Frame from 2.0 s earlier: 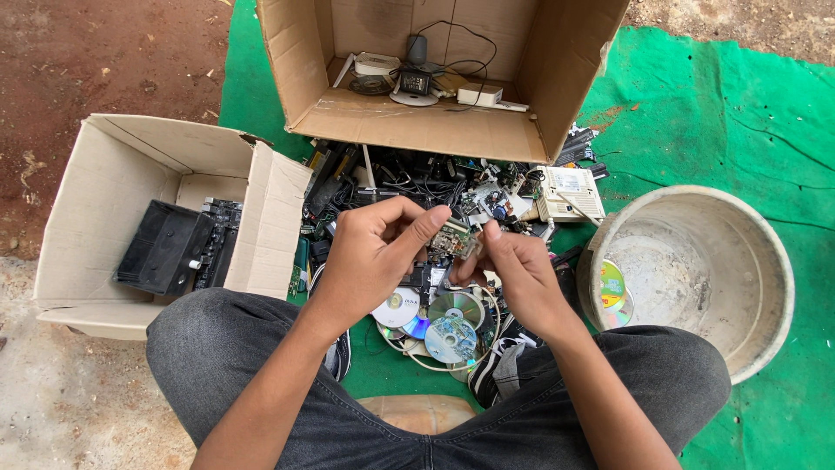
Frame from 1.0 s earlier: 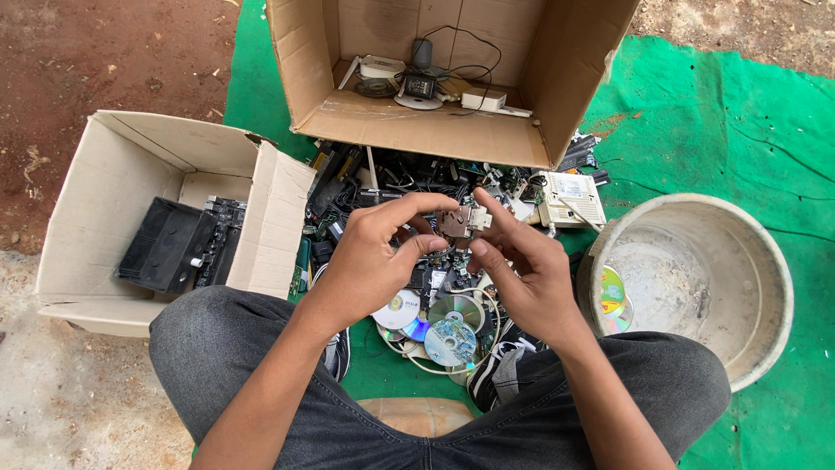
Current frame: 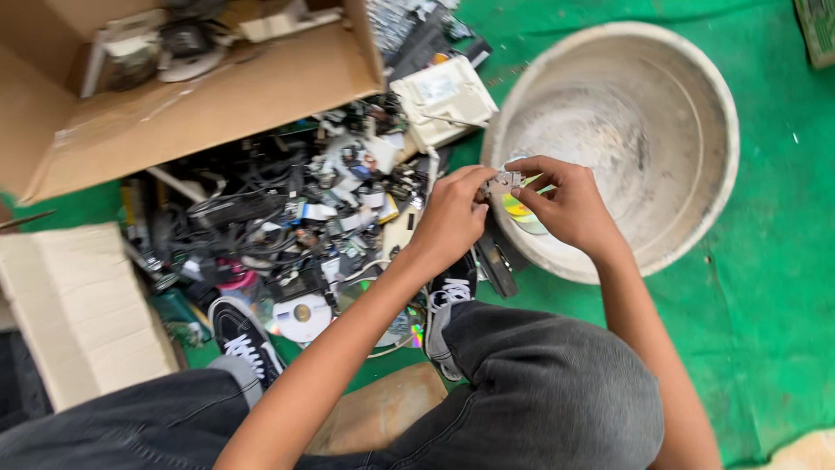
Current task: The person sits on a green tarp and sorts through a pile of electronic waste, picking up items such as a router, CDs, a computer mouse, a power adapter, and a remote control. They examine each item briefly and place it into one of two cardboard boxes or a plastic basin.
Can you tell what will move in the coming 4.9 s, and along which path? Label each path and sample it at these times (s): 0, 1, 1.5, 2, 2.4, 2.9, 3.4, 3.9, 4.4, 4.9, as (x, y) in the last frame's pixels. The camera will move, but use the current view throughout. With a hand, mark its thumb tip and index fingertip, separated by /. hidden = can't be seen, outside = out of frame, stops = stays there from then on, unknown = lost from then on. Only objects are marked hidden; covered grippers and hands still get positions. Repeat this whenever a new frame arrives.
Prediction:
small circuit board with metal plate: (502, 184) (510, 153) hidden hidden hidden hidden hidden hidden hidden hidden
circuit board with blue ports and white ribbon cable: (303, 210) (303, 210) (303, 210) (303, 210) (313, 208) (269, 211) (93, 357) (125, 346) (102, 359) (98, 367)
left hand: (485, 199)/(495, 170) (514, 172)/(517, 174) (350, 241)/(357, 234) (300, 232)/(296, 215) (303, 218)/(293, 205) (268, 231)/(252, 207) (37, 411)/(90, 370) (39, 374)/(119, 416) (80, 390)/(72, 329) (88, 405)/(60, 350)
right hand: (512, 197)/(506, 169) (518, 174)/(517, 163) (420, 212)/(406, 192) (281, 246)/(272, 231) (314, 221)/(313, 204) (274, 230)/(278, 207) (128, 354)/(126, 341) (162, 340)/(142, 331) (137, 381)/(109, 366) (128, 374)/(105, 372)

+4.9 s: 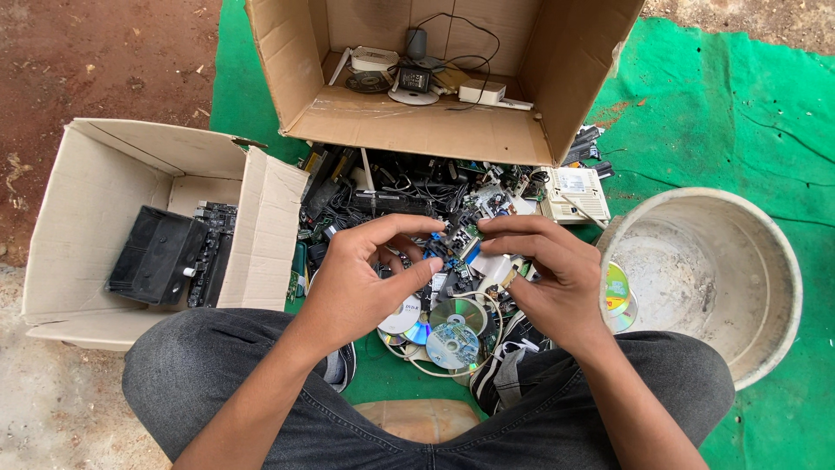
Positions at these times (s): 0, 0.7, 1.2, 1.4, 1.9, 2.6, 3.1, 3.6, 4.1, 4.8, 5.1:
circuit board with blue ports and white ribbon cable: (462, 245) (438, 251) (448, 249) (447, 250) (460, 239) (472, 246) (459, 241) (446, 245) (476, 238) (641, 252) (617, 283)
left hand: (438, 266)/(442, 227) (407, 254)/(426, 256) (426, 244)/(430, 264) (423, 245)/(431, 256) (440, 255)/(442, 238) (446, 272)/(450, 247) (420, 240)/(435, 220) (419, 233)/(422, 246) (448, 226)/(454, 240) (641, 249)/(637, 247) (616, 278)/(618, 270)
right hand: (478, 257)/(483, 248) (474, 265)/(476, 233) (464, 279)/(475, 230) (465, 274)/(472, 233) (473, 260)/(479, 224) (505, 241)/(489, 218) (474, 284)/(488, 228) (472, 260)/(462, 240) (502, 249)/(494, 236) (653, 263)/(648, 258) (615, 287)/(611, 288)

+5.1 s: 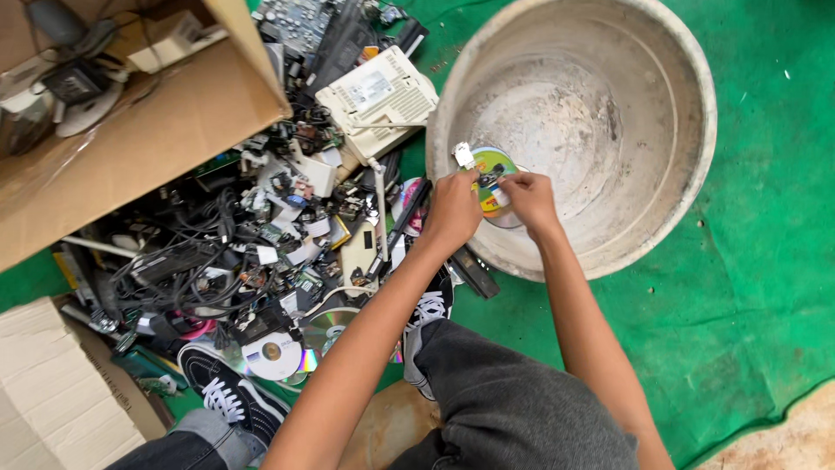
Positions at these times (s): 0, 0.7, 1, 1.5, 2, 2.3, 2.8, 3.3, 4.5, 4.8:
circuit board with blue ports and white ribbon cable: (491, 180) (473, 193) (473, 193) (473, 193) (473, 193) (473, 193) hidden hidden hidden hidden
small dark circuit board with blue VGA connector: (295, 200) (295, 200) (295, 200) (295, 200) (302, 197) (298, 200) (110, 313) outside outside outside
left hand: (474, 190)/(476, 173) (363, 252)/(376, 238) outside (219, 309)/(239, 298) (295, 206)/(290, 196) (292, 203)/(286, 195) (89, 301)/(111, 287) outside outside outside
right hand: (498, 177)/(498, 178) (422, 228)/(406, 199) outside (223, 360)/(218, 344) (323, 201)/(320, 187) (322, 200)/(316, 188) (129, 320)/(84, 308) outside outside outside

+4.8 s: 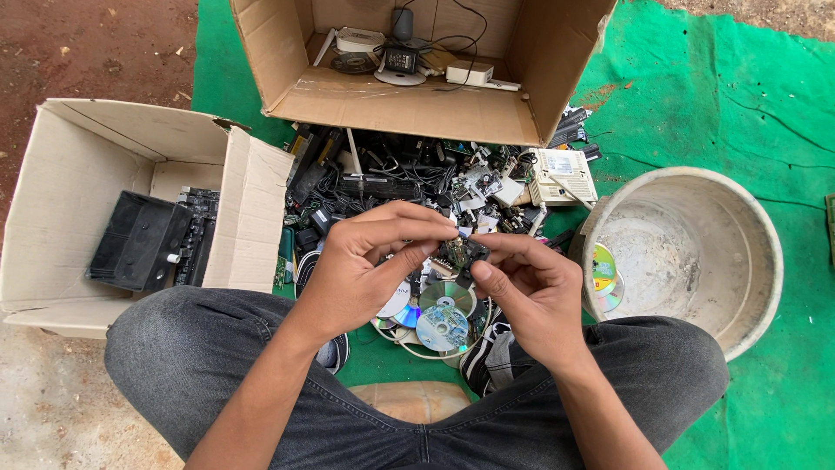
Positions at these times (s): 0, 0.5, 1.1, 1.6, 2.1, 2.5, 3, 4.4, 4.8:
small dark circuit board with blue VGA connector: (462, 253) (460, 248) (463, 242) (459, 245) (457, 250) (587, 233) (667, 239) hidden hidden
left hand: (437, 241)/(456, 228) (436, 247)/(450, 228) (449, 250)/(447, 225) (444, 239)/(444, 231) (442, 222)/(432, 265) (552, 213)/(535, 267) (652, 222)/(634, 248) (501, 283)/(493, 277) (456, 245)/(459, 253)
right hand: (476, 265)/(478, 239) (478, 255)/(476, 227) (489, 243)/(464, 226) (479, 251)/(474, 235) (480, 246)/(459, 262) (603, 234)/(580, 279) (648, 248)/(653, 231) (508, 292)/(487, 265) (507, 272)/(496, 254)

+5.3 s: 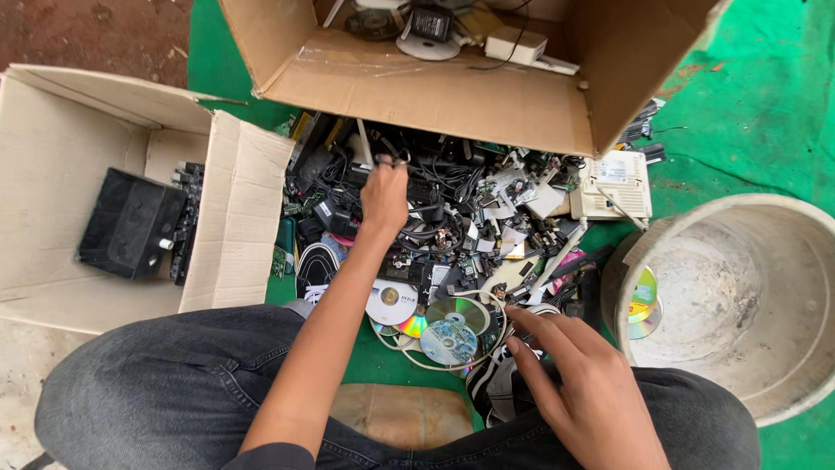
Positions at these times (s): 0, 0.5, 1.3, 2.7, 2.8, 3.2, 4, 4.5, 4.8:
long black laptop battery: (389, 184) (386, 199) (422, 358) (472, 304) (477, 301) (451, 299) (453, 304) (445, 307) (446, 298)
left hand: (391, 192)/(402, 180) (375, 202)/(379, 188) (449, 333)/(417, 315) (295, 243)/(322, 291) (322, 255)/(338, 302) (322, 250)/(328, 232) (361, 314)/(299, 192) (346, 311)/(292, 219) (300, 288)/(302, 217)
right hand: (513, 351)/(506, 315) (507, 348)/(503, 310) (411, 441)/(454, 325) (578, 335)/(600, 272) (595, 305)/(602, 266) (579, 358)/(597, 299) (557, 363)/(616, 316) (554, 349)/(593, 288) (557, 327)/(569, 296)

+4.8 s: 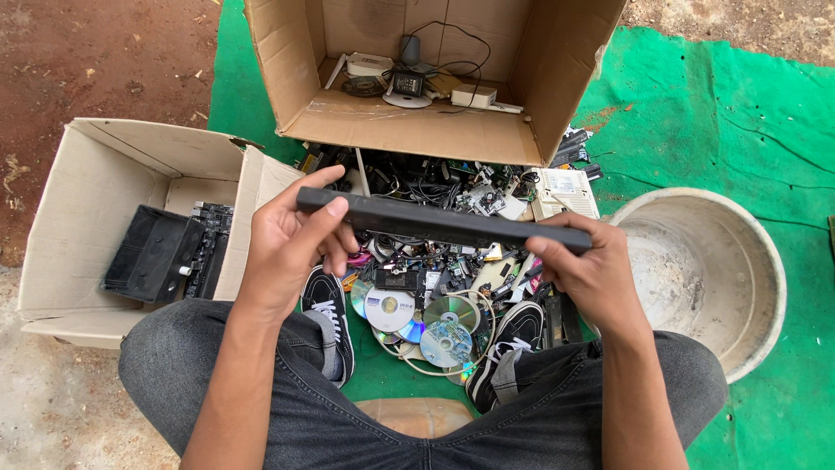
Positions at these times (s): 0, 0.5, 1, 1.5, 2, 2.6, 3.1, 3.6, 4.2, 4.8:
long black laptop battery: (444, 222) (455, 243) (477, 245) (456, 221) (441, 222) (417, 210) (247, 204) (181, 223) (251, 255) (221, 244)
left hand: (349, 206)/(344, 170) (352, 195)/(365, 227) (362, 196)/(357, 257) (334, 183)/(372, 238) (324, 184)/(351, 235) (320, 155)/(334, 227) (122, 181)/(90, 213) (168, 273)/(168, 278) (246, 302)/(243, 291) (208, 263)/(210, 255)
right hand: (523, 246)/(528, 227) (569, 231)/(528, 227) (575, 280)/(551, 222) (601, 208)/(561, 217) (567, 213)/(529, 228) (482, 232)/(486, 223) (350, 213)/(347, 178) (197, 163)/(199, 134) (238, 219)/(253, 196) (214, 214)/(211, 206)

